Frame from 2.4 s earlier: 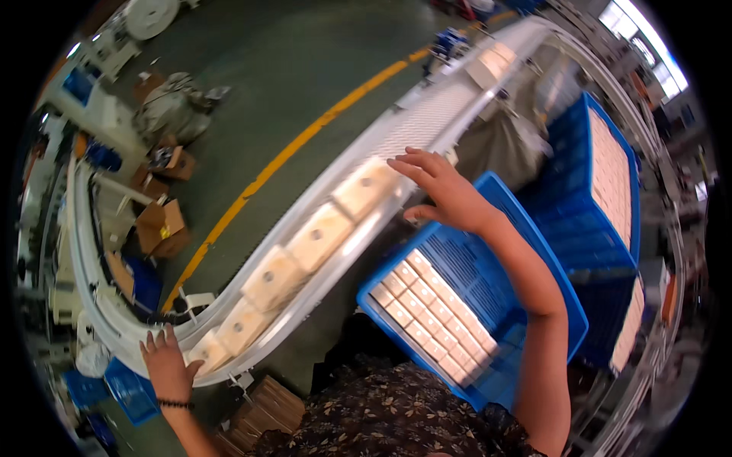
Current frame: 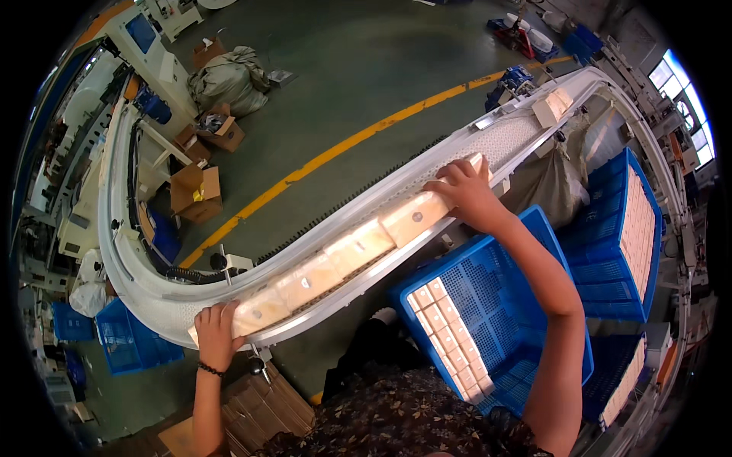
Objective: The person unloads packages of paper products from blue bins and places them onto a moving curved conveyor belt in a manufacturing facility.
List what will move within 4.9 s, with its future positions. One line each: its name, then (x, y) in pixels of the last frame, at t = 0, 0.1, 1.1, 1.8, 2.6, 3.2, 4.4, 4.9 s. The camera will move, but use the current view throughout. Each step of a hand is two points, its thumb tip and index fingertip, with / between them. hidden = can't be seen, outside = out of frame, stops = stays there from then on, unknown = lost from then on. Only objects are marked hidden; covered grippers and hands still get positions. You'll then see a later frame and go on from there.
row of cream tissue packs: (463, 337) (463, 337) (453, 341) (454, 332) (490, 267) (347, 224) hidden hidden
row of cream tissue packs: (450, 342) (450, 342) (450, 342) (450, 342) (450, 342) (450, 342) (436, 347) (502, 334)
left hand: (243, 341)/(235, 304) (236, 341)/(229, 303) (415, 295)/(435, 290) (423, 300)/(444, 293) (325, 311)/(316, 277) (238, 339)/(225, 280) (402, 313)/(420, 303) (457, 302)/(485, 294)
right hand: (452, 211)/(434, 187) (439, 215)/(418, 187) (467, 394)/(481, 382) (473, 386)/(486, 377) (585, 279)/(596, 258) (468, 236)/(468, 193) (451, 391)/(465, 381) (531, 397)/(547, 384)

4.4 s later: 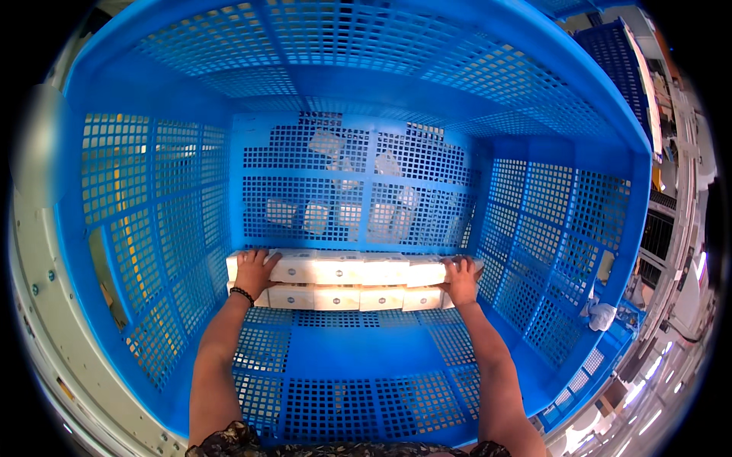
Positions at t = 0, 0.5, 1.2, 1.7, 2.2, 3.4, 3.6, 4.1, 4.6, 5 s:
row of cream tissue packs: (357, 270) (366, 284) (114, 456) (114, 386) hidden hidden hidden hidden hidden hidden
row of cream tissue packs: (357, 298) (357, 298) (357, 298) (357, 298) (352, 302) (368, 273) (363, 312) hidden (72, 389) (95, 422)
cream tissue pack: hidden hidden hidden hidden hidden hidden hidden (101, 333) (199, 380) (199, 380)
left hand: (278, 284)/(279, 253) (220, 330)/(203, 309) outside outside (253, 327)/(264, 305) (251, 310)/(256, 283) (184, 380)/(169, 371) unknown
right hand: (438, 285)/(444, 260) (560, 278)/(580, 250) unknown

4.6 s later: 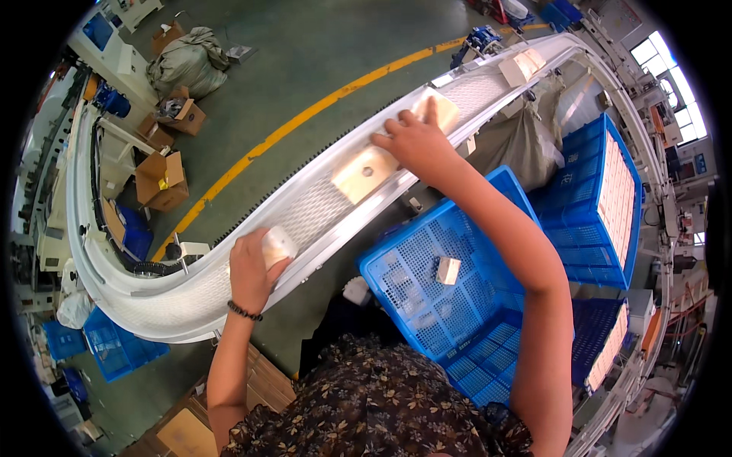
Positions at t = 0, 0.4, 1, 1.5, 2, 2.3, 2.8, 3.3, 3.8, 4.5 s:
row of cream tissue packs: (360, 177) (321, 196) hidden hidden hidden hidden hidden hidden hidden hidden
cream tissue pack: (448, 271) (448, 271) (451, 279) (430, 281) (321, 194) hidden hidden hidden hidden hidden
large blue plastic bin: (463, 295) (463, 295) (466, 286) (455, 283) (470, 287) (462, 301) (458, 280) (459, 314) (475, 345) (502, 368)
left hand: (288, 261)/(268, 230) (324, 226)/(308, 202) (385, 299)/(389, 289) (389, 296)/(390, 282) (328, 239)/(313, 189) (281, 242)/(277, 214) (386, 269)/(384, 244) (447, 329)/(449, 308) (459, 354)/(451, 338) (509, 385)/(512, 376)
right hand: (399, 149)/(378, 136) (370, 147)/(362, 103) (452, 276)/(468, 275) (430, 284)/(446, 280) (408, 328)/(418, 303) (418, 355)/(430, 341) (474, 397)/(477, 400) (444, 429)/(449, 422) (450, 448)/(450, 444) outside

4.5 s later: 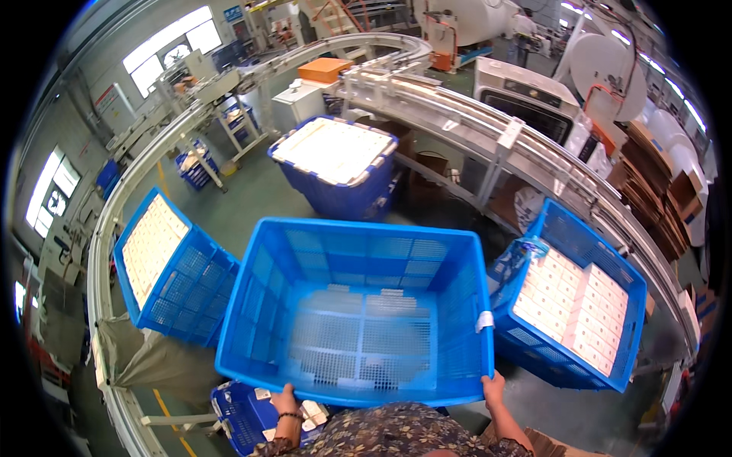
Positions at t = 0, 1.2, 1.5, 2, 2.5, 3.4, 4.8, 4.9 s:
large blue plastic bin: (359, 314) (348, 262) (379, 245) stops
large blue bin full of tissue packs: (162, 257) (162, 257) (162, 257) (162, 257) (162, 257) (165, 265) (176, 276) (179, 279)
dark blue basket with taped rim: (261, 420) (247, 400) (248, 404) (253, 409) stops
left hand: (295, 382)/(287, 375) (296, 365)/(295, 364) (272, 359)/(272, 362) (328, 365)/(331, 369) (371, 418)/(374, 420) (191, 279)/(201, 287) (205, 322)/(205, 328) (207, 336)/(206, 340)
right hand: (488, 379)/(486, 375) (326, 333)/(318, 334) (290, 296)/(288, 296) (292, 324)/(293, 323) (324, 361)/(329, 359) (201, 229)/(207, 230) (242, 281)/(243, 272) (246, 299)/(251, 286)

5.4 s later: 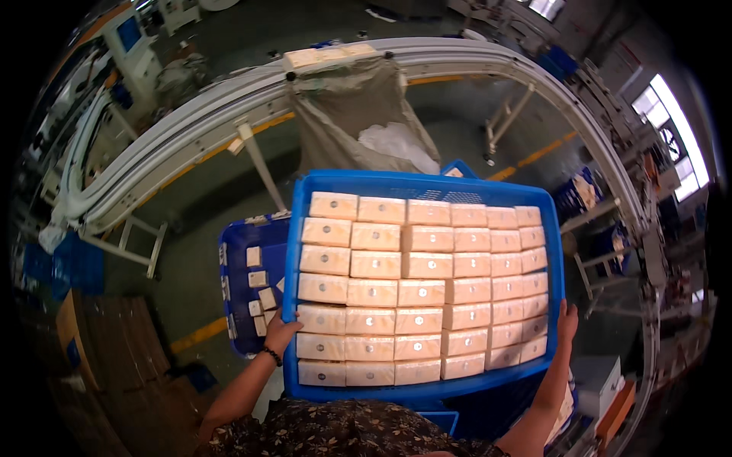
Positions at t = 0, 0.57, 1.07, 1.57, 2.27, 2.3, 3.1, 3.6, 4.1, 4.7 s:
large blue bin full of tissue packs: (421, 288) (400, 283) (340, 323) (293, 328) (241, 301) (238, 300) (215, 296) (210, 285) stops
row of cream tissue packs: (429, 213) (429, 213) (429, 213) (429, 213) (429, 213) (429, 213) (429, 213) (253, 264) (245, 259) (233, 247)
left hand: (299, 322)/(296, 314) (287, 327)/(285, 316) (212, 339)/(215, 326) (178, 321)/(183, 309) (153, 262)/(159, 254) (153, 259)/(159, 251) (172, 206)/(177, 203) (220, 184)/(235, 178) (218, 204)/(237, 194) (209, 198)/(225, 188)
right hand: (563, 301)/(568, 305) (545, 311)/(554, 304) (486, 396)/(498, 390) (435, 420)/(447, 416) (327, 430)/(342, 430) (325, 430)/(340, 431) (233, 429)/(246, 442) (285, 360)/(300, 353) (274, 346)/(298, 336) (274, 350)/(290, 339)

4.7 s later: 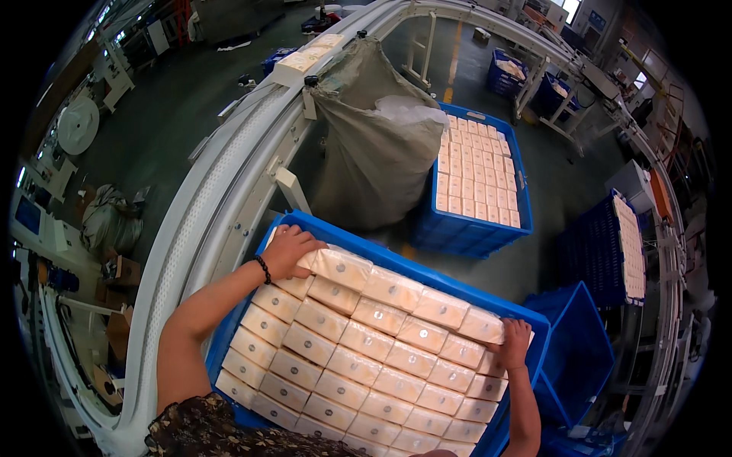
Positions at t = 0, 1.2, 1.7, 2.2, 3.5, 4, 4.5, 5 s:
row of cream tissue packs: (403, 294) (108, 399) (116, 433) (116, 433) (116, 433) hidden hidden hidden
row of cream tissue packs: (395, 323) (395, 323) (405, 314) (389, 313) (213, 281) (194, 339) (168, 350) hidden
cream tissue pack: hidden hidden hidden hidden (68, 376) (68, 376) (68, 376) (256, 371)
left hand: (308, 273)/(324, 248) (142, 456)/(124, 430) (283, 338)/(286, 310) (303, 294)/(324, 266) (165, 352)/(141, 333) (159, 425)/(128, 398) (137, 307)/(141, 289) (149, 436)/(143, 436)
right hand: (488, 345)/(502, 320) (178, 351)/(150, 319) (474, 367)/(484, 348) (467, 364)/(472, 331) (267, 209)/(219, 192) (211, 258)/(170, 248) (161, 398)/(141, 367) (289, 380)/(319, 349)

